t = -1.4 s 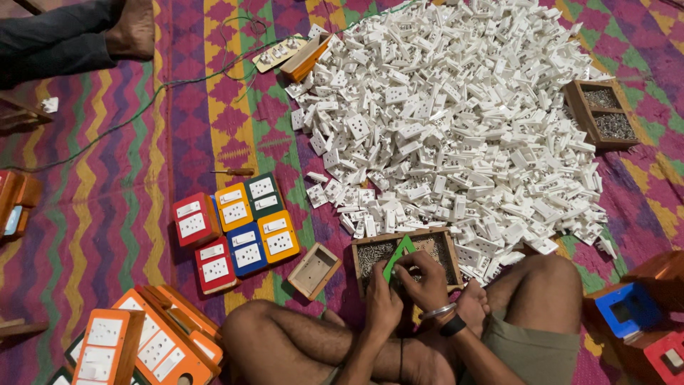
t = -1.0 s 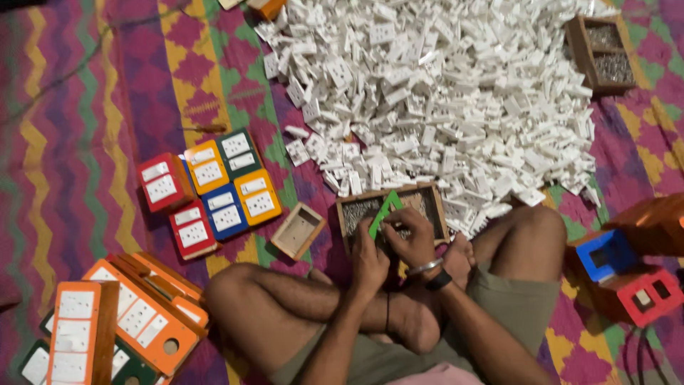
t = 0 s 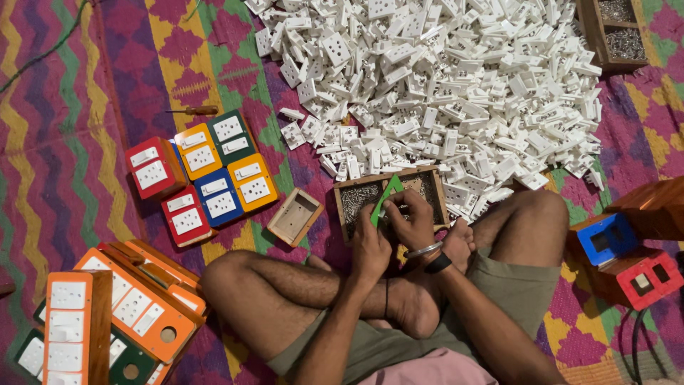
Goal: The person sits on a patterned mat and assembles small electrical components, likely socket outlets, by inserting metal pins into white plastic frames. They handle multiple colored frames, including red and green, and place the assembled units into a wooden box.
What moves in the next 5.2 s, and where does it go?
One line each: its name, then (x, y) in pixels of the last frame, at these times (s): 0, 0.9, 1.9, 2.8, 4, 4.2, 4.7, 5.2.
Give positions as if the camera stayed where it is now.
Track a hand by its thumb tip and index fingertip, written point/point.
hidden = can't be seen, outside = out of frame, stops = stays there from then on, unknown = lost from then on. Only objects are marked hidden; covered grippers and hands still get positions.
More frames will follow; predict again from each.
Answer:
green faceplate with white socket: (385, 200) (390, 201) (344, 207) (360, 204) (340, 201) (342, 202) (344, 203) (347, 203)
white rectangular switch module: hidden hidden hidden (375, 202) (342, 197) (344, 198) stops
left hand: (378, 227)/(374, 203) (381, 233)/(379, 206) (355, 219)/(323, 190) (365, 219)/(341, 185) (351, 214)/(320, 187) (351, 215)/(319, 187) (352, 218)/(322, 187) (353, 219)/(325, 186)
right hand: (387, 203)/(391, 202) (393, 203)/(401, 200) (369, 175)/(374, 160) (387, 212)/(384, 201) (377, 218)/(378, 208) (371, 222)/(366, 215) (371, 225)/(372, 224) (378, 241)/(375, 234)

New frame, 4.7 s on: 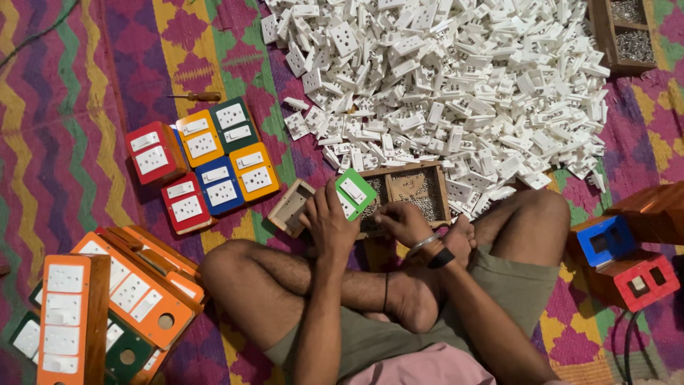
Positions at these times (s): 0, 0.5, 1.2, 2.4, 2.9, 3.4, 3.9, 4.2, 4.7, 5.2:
green faceplate with white socket: (352, 196) (355, 196) (365, 197) (352, 195) (357, 196) (366, 200) (371, 203) (375, 202) (383, 203) (383, 204)
white rectangular switch module: (354, 190) (356, 192) (367, 193) (354, 189) (359, 191) (370, 195) (374, 199) (379, 198) (387, 200) (385, 198)
left hand: (359, 212)/(331, 179) (359, 212)/(333, 178) (364, 220)/(347, 179) (357, 209)/(329, 180) (364, 211)/(334, 181) (371, 216)/(348, 179) (373, 220)/(357, 181) (372, 223)/(362, 183) (371, 224)/(371, 184) (390, 221)/(376, 184)
right hand: (377, 219)/(377, 219) (383, 236)/(381, 229) (384, 207)/(380, 202) (376, 222)/(382, 210) (383, 213)/(383, 207) (393, 195)/(391, 190) (390, 197)/(389, 194) (386, 196)/(386, 190) (384, 193)/(392, 191) (392, 187)/(389, 183)

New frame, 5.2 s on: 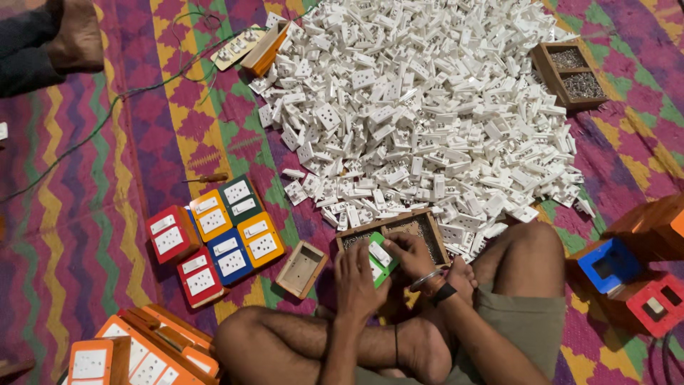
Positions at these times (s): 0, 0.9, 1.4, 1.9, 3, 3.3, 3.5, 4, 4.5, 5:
green faceplate with white socket: (378, 260) (379, 260) (361, 256) (363, 256) (370, 258) (369, 259) (370, 260) (367, 261) (370, 262) (361, 258)
white rectangular switch module: (379, 253) (382, 250) (362, 243) (366, 243) (373, 246) (369, 247) (370, 247) (369, 247) (371, 249) (361, 245)
left hand: (387, 275)/(368, 241) (379, 265)/(377, 249) (341, 253)/(352, 242) (340, 254)/(360, 242) (347, 255)/(363, 248) (345, 257)/(362, 248) (346, 258)/(362, 248) (344, 258)/(361, 250) (346, 259)/(363, 250) (337, 258)/(353, 244)
right hand: (386, 242)/(382, 239) (406, 231)/(399, 238) (406, 261)/(404, 259) (392, 246)/(393, 243) (385, 246)/(386, 244) (383, 250)/(385, 246) (382, 252)/(384, 247) (383, 253)/(385, 248) (380, 254)/(384, 248) (376, 259)/(376, 241)

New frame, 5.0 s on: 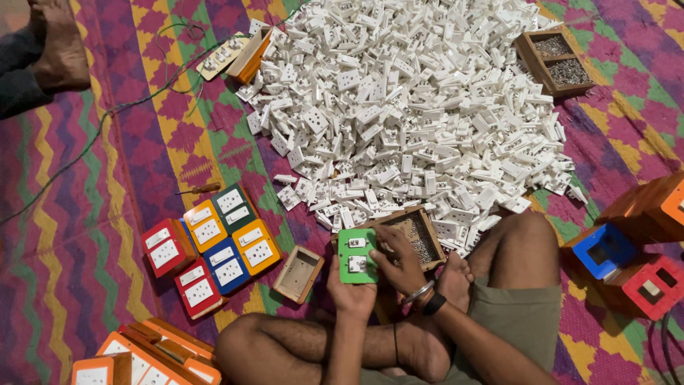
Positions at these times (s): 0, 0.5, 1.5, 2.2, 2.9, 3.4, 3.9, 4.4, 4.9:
green faceplate with white socket: (357, 256) (352, 257) (353, 255) (368, 259) (375, 264) stops
white rectangular switch module: (357, 243) (350, 244) (353, 242) (372, 247) hidden hidden hidden hidden hidden
left hand: (333, 257)/(348, 243) (331, 257)/(347, 240) (332, 255)/(349, 242) (349, 255)/(356, 250) (365, 256)/(372, 248) stops
right hand: (371, 257)/(371, 239) (374, 259)/(367, 246) (395, 255)/(396, 252) (392, 238)/(394, 236) (385, 250)/(386, 246) (382, 249)/(384, 243) stops

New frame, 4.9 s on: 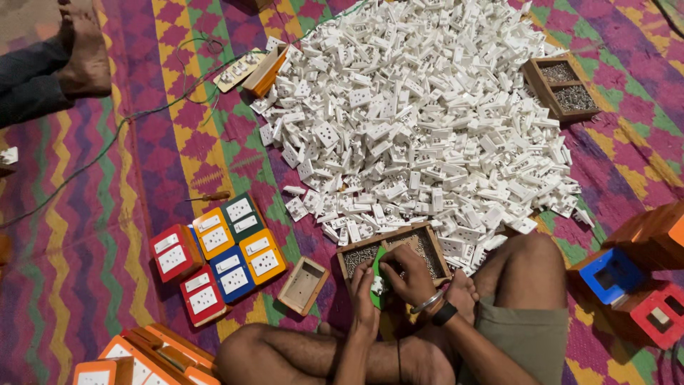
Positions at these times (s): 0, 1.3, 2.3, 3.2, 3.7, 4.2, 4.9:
left hand: (369, 270)/(376, 262) (368, 270)/(375, 259) (369, 271)/(376, 263) (348, 268)/(355, 259) (352, 265)/(359, 260) (355, 266)/(361, 259) (367, 269)/(374, 262)
right hand: (383, 265)/(386, 260) (383, 265)/(389, 261) (381, 264)/(389, 261) (407, 274)/(399, 263) (401, 270)/(401, 270) (393, 260)/(396, 256) (388, 262)/(386, 259)

